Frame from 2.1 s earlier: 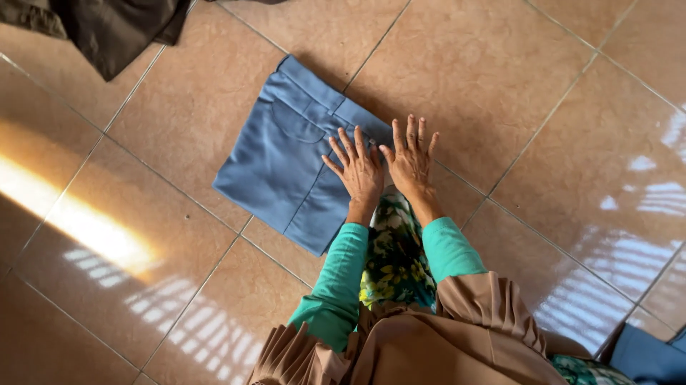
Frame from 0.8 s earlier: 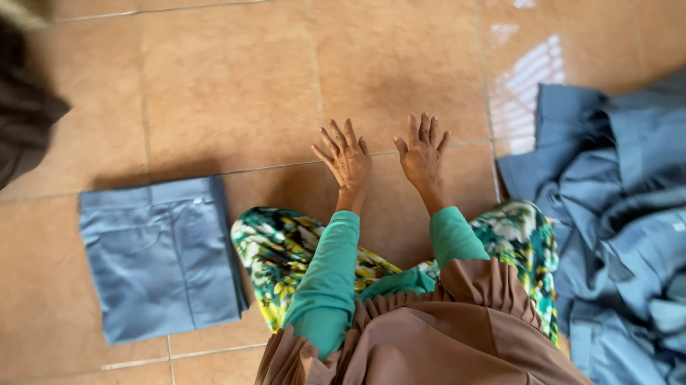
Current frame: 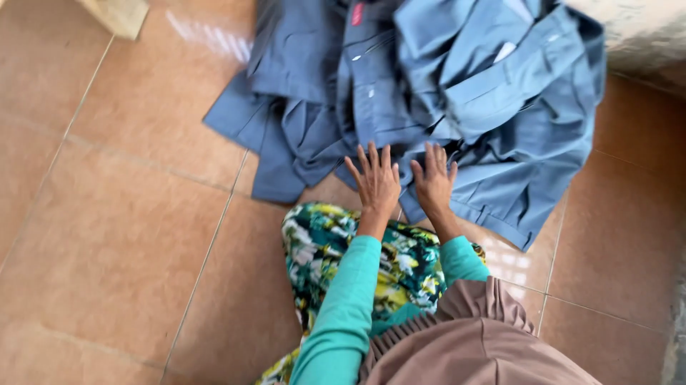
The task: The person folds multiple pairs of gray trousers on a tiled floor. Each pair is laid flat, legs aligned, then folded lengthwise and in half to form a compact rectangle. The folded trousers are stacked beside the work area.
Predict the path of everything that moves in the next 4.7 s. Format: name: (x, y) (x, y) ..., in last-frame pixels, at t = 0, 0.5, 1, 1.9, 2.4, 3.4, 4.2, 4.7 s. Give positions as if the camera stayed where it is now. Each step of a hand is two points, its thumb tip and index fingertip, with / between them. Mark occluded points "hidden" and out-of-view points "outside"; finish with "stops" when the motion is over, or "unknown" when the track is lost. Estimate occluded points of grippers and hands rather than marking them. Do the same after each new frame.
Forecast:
blue-gray trousers: (488, 64) (488, 64) (440, 86) (383, 140) (372, 142) (180, 228) (142, 338) (136, 353)
left hand: (396, 164)/(386, 146) (414, 129)/(393, 109) (300, 141)/(292, 128) (277, 149)/(280, 139) (250, 138)/(259, 132) (70, 298)/(76, 282) outside (111, 382)/(136, 367)
right hand: (412, 162)/(428, 142) (451, 124)/(452, 103) (332, 166)/(324, 154) (321, 113)/(311, 117) (292, 164)/(294, 147) (204, 162)/(209, 155) (191, 324)/(195, 324) (217, 296)/(214, 295)

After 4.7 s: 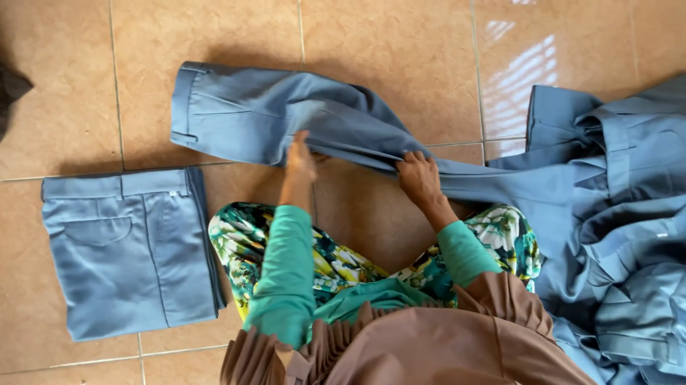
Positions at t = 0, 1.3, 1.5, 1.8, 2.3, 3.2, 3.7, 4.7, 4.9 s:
blue-gray trousers: (375, 137) (318, 154) (317, 153) (316, 151) (315, 104) (305, 128) stops
left hand: (309, 120)/(303, 128) (306, 166)/(303, 171) (297, 153)/(313, 172) (300, 146)/(300, 160) (222, 114)/(229, 105) (324, 189)/(327, 180) (309, 182)/(308, 179) (388, 150)/(392, 128) (357, 128)/(358, 106)
right hand: (399, 171)/(400, 168) (440, 174)/(435, 173) (456, 172)/(456, 168) (484, 170)/(477, 168) (504, 156)/(487, 143) (463, 181)/(467, 172) (454, 177)/(458, 179) (392, 136)/(400, 116) (420, 140)/(429, 121)

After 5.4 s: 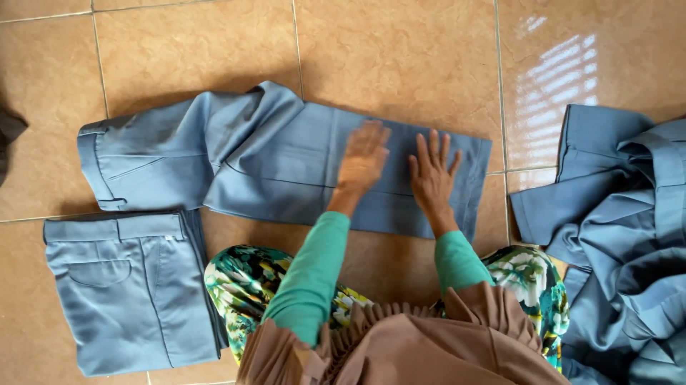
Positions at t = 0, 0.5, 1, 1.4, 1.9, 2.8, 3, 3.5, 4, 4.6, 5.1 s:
blue-gray trousers: (295, 158) (295, 158) (295, 158) (295, 160) (372, 193) (328, 178) stops
left hand: (385, 148)/(389, 129) (353, 142)/(344, 117) (327, 173)/(319, 153) (338, 182)/(328, 167) (430, 196)/(424, 181) (317, 159)/(331, 161) (340, 174)/(328, 160) (386, 191)/(383, 169) (369, 186)/(361, 165) (251, 133)/(250, 123) (205, 125)/(194, 134)
right hand: (412, 156)/(420, 134) (438, 152)/(456, 133) (448, 182)/(462, 163) (452, 191)/(473, 186) (601, 214)/(599, 181) (327, 189)/(350, 152) (346, 184)/(361, 160) (426, 190)/(438, 169) (413, 196)/(420, 174) (391, 145)/(380, 139) (302, 143)/(306, 125)

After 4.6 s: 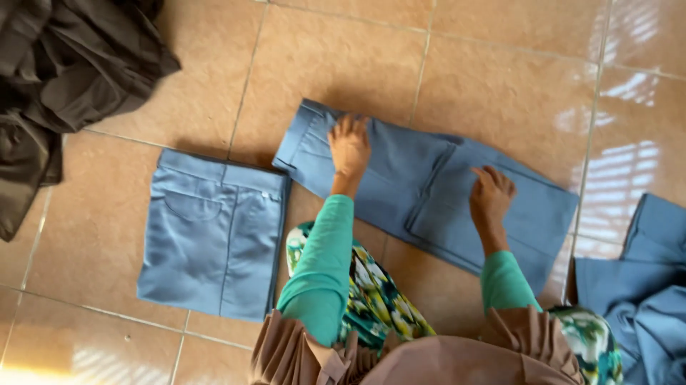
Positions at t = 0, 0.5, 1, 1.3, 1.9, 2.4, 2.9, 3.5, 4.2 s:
blue-gray trousers: (423, 190) (421, 187) (416, 165) (419, 176) (425, 163) (422, 174) (422, 174) (422, 174) (444, 185)
left hand: (365, 130)/(367, 122) (328, 111)/(305, 118) (302, 105)/(296, 72) (321, 135)/(292, 115) (308, 138)/(288, 134) (287, 143)/(279, 112) (454, 206)/(458, 184) (451, 206)/(453, 183) (443, 259)/(443, 220)
right hand: (481, 179)/(473, 170) (403, 152)/(409, 139) (443, 110)/(453, 91) (398, 151)/(398, 129) (464, 157)/(477, 141) (464, 188)/(476, 171) (536, 236)/(554, 222) (554, 221)/(571, 214) (605, 257)/(604, 241)

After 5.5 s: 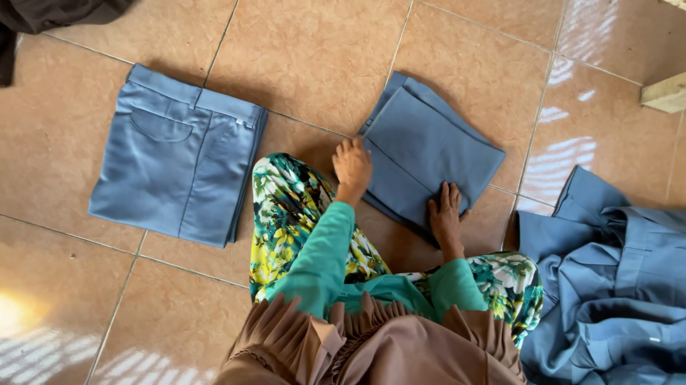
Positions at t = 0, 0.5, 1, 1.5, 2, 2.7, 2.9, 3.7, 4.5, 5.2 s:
blue-gray trousers: (429, 158) (428, 159) (428, 159) (428, 159) (428, 159) (428, 159) (428, 159) (409, 163) (406, 149) (416, 161)
left hand: (369, 153)/(358, 146) (354, 165)/(351, 144) (381, 160)/(375, 139) (404, 118)/(409, 97) (429, 118)/(441, 100) (390, 150)/(396, 131) (367, 158)/(363, 132) (376, 167)/(358, 170) (411, 202)/(411, 195) (416, 190)/(423, 169)
right hand: (432, 199)/(445, 181) (438, 200)/(448, 186) (453, 204)/(471, 191) (468, 159)/(480, 144) (474, 142)/(489, 128) (457, 186)/(471, 173) (444, 188)/(464, 175) (421, 231)/(429, 194) (415, 206)/(419, 205) (431, 176)/(445, 161)

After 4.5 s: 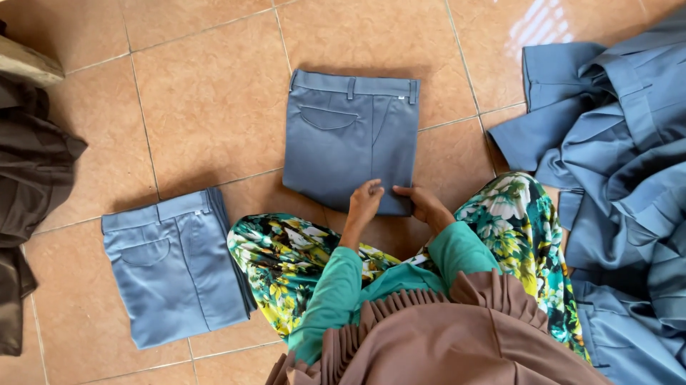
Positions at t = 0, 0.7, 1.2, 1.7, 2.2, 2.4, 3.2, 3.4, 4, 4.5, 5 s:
blue-gray trousers: (352, 141) (365, 147) (365, 147) (365, 147) (365, 147) (369, 147) (371, 145) (355, 144) (152, 239) (178, 255) (178, 262)
left hand: (381, 186)/(380, 178) (380, 173)/(374, 150) (343, 131)/(326, 110) (358, 131)/(343, 109) (322, 191)/(296, 181) (333, 186)/(315, 187) (325, 159)/(309, 157) (307, 152)/(293, 151) (97, 271)/(86, 279) (140, 283)/(133, 288) (156, 325)/(148, 326)
right hand: (391, 185)/(399, 179) (384, 153)/(389, 131) (381, 130)/(389, 108) (377, 125)/(383, 102) (404, 159)/(412, 139) (423, 172)/(439, 145) (404, 138)/(413, 123) (381, 133)/(388, 116) (180, 218)/(198, 195) (218, 258)/(236, 228) (195, 212)/(214, 186)

